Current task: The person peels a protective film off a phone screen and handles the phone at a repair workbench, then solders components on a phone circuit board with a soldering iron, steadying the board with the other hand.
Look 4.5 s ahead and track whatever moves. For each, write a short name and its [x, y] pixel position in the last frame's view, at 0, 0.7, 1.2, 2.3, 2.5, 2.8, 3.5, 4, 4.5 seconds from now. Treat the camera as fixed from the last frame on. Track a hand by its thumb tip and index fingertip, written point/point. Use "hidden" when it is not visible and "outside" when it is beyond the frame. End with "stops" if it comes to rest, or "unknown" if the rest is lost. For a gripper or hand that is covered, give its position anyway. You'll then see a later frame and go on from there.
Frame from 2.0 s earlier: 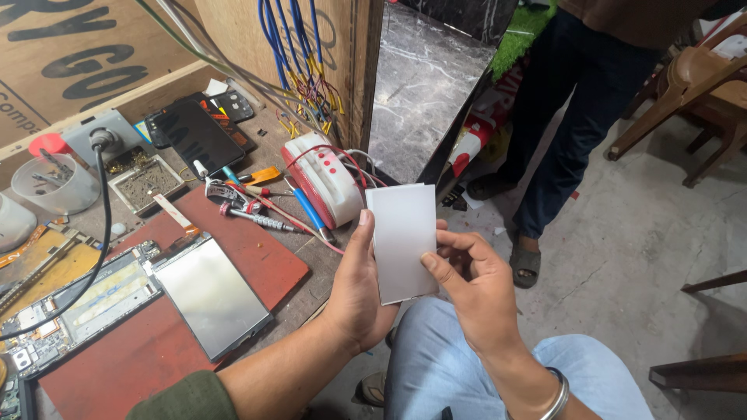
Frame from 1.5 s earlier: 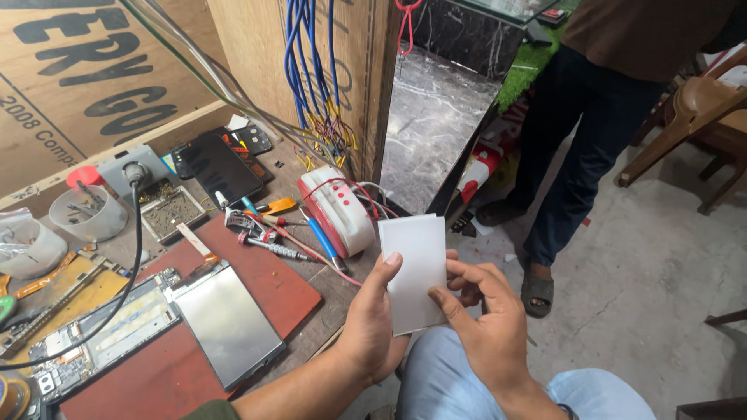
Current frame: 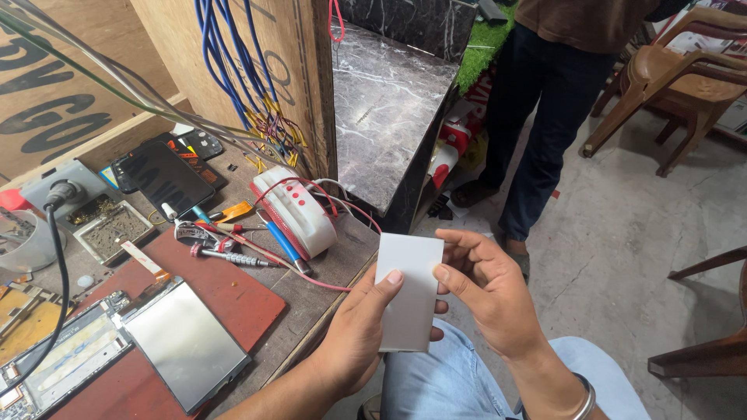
thin white backlight sheets with grey backing: [409, 293] [408, 292] [411, 292] [389, 281] [384, 278] [381, 283] [427, 309] [492, 376] hidden
left hand: [396, 268]/[424, 259] [394, 273]/[416, 255] [388, 276]/[443, 274] [364, 265]/[421, 264] [356, 262]/[411, 252] [355, 261]/[402, 255] [414, 306]/[444, 289] [463, 410]/[475, 367] outside/[484, 392]
right hand: [441, 271]/[437, 239] [440, 271]/[438, 240] [444, 268]/[441, 236] [450, 275]/[446, 262] [452, 276]/[448, 262] [447, 277]/[448, 259] [484, 303]/[459, 291] [568, 301]/[506, 299] outside/[525, 401]

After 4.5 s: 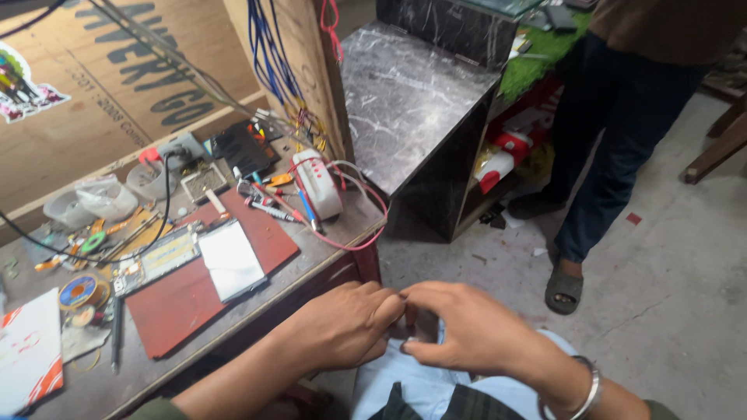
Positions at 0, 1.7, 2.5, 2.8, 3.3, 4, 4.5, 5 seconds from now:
thin white backlight sheets with grey backing: hidden hidden hidden [516, 237] [458, 275] [436, 279] [378, 276] [326, 262]
phone screen panel with flex cable: [231, 260] [231, 260] [231, 260] [231, 260] [231, 260] [223, 249] [208, 263] [279, 295]
left hand: [382, 336]/[392, 314] [208, 289]/[164, 253] [202, 295]/[168, 285] [223, 272]/[146, 262] [251, 260]/[157, 247] [250, 259]/[155, 246] [228, 276]/[121, 257] [297, 319]/[191, 283]
right hand: [407, 352]/[417, 323] outside unknown

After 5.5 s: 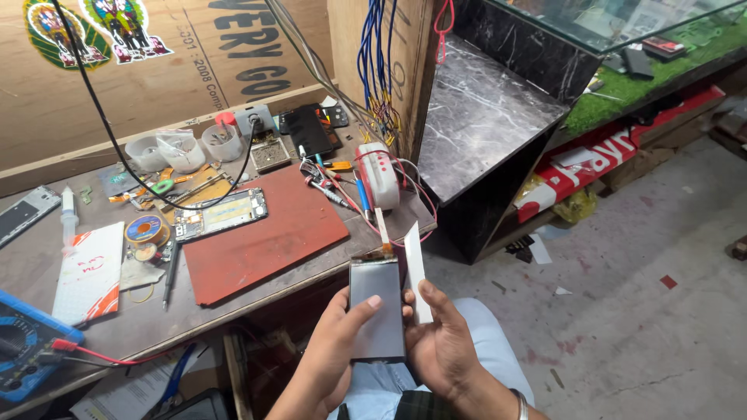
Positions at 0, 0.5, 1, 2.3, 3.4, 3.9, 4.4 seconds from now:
thin white backlight sheets with grey backing: [417, 272] [365, 249] [289, 317] [266, 322] [266, 322] [266, 323] [272, 323]
phone screen panel with flex cable: [377, 309] [305, 293] [264, 320] [255, 325] [258, 322] [257, 323] [264, 325]
left hand: [372, 299]/[372, 286] [275, 284]/[310, 265] [195, 313]/[281, 282] [172, 317]/[268, 282] [179, 315]/[273, 281] [185, 315]/[275, 283] [253, 329]/[288, 286]
right hand: [427, 286]/[413, 287] [368, 267]/[367, 257] [298, 368]/[306, 301] [280, 368]/[282, 304] stops

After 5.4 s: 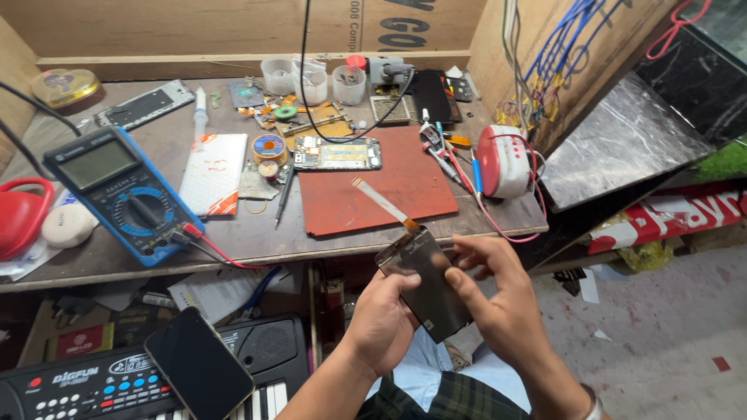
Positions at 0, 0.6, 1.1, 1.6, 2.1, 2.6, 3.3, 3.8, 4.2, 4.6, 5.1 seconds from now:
thin white backlight sheets with grey backing: [430, 288] [447, 309] [444, 309] [433, 313] [436, 309] [443, 312] [414, 291] [445, 314] [456, 297] [462, 285] [444, 283]
phone screen panel with flex cable: [426, 285] [446, 305] [443, 306] [433, 308] [436, 306] [442, 307] [412, 287] [444, 311] [456, 294] [462, 282] [443, 279]
left hand: [410, 278]/[427, 253] [413, 275]/[428, 250] [404, 266]/[436, 242] [406, 269]/[430, 245] [411, 270]/[430, 255] [417, 273]/[425, 250] [392, 248]/[390, 233] [416, 272]/[425, 253] [439, 275]/[450, 256] [446, 280]/[483, 284] [412, 256]/[472, 277]
right hand: [447, 276]/[451, 241] [457, 261]/[447, 251] [450, 267]/[446, 250] [437, 270]/[435, 245] [452, 262]/[437, 255] [457, 261]/[443, 253] outside [462, 277]/[454, 255] [474, 253]/[465, 249] [485, 235]/[478, 239] [474, 241]/[468, 229]

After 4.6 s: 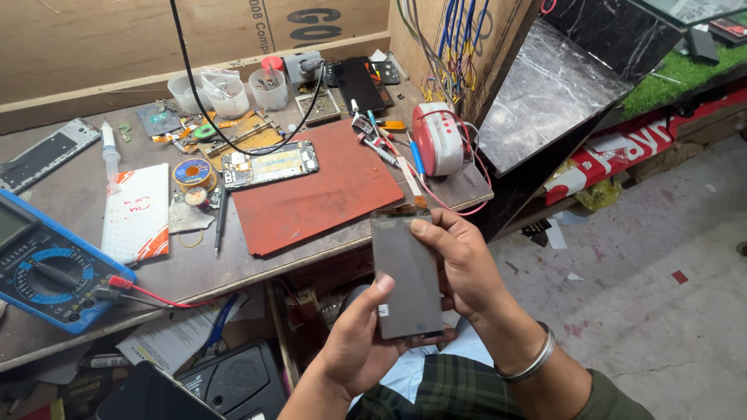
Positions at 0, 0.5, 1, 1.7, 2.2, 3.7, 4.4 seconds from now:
thin white backlight sheets with grey backing: [407, 278] [388, 280] [359, 268] [363, 271] [364, 272] [376, 273] [411, 286]
phone screen panel with flex cable: [407, 274] [387, 276] [358, 264] [362, 267] [363, 269] [375, 269] [411, 283]
left hand: [388, 277]/[429, 271] [349, 262]/[414, 267] [307, 265]/[397, 263] [311, 263]/[399, 267] [319, 262]/[403, 271] [371, 271]/[410, 270] [392, 272]/[408, 254]
right hand: [421, 222]/[416, 226] [411, 230]/[405, 219] [383, 332]/[391, 301] [382, 331]/[391, 319] [385, 337]/[389, 333] [437, 260]/[436, 238] [439, 247]/[435, 244]

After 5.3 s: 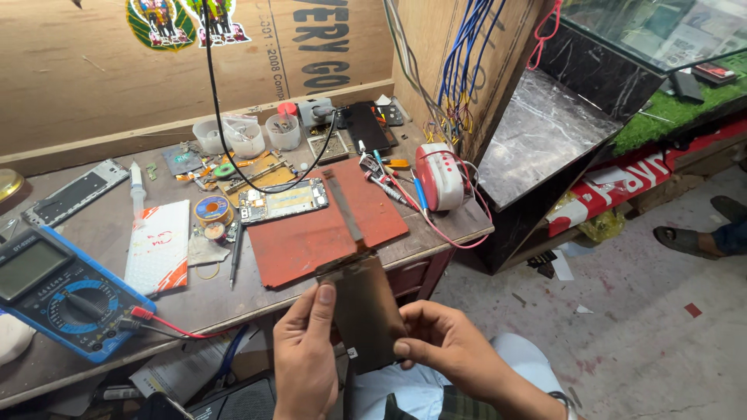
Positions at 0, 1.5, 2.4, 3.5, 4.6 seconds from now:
thin white backlight sheets with grey backing: [368, 317] [452, 273] [380, 235] [349, 208] [351, 204]
phone screen panel with flex cable: [366, 314] [451, 269] [380, 231] [348, 205] [351, 201]
left hand: [325, 292]/[346, 282] [456, 250]/[477, 232] [360, 239]/[373, 209] [339, 218]/[347, 184] [344, 217]/[343, 175]
right hand: [399, 346]/[388, 326] [476, 293]/[469, 280] [398, 258]/[396, 250] [384, 251]/[390, 225] [379, 248]/[397, 220]

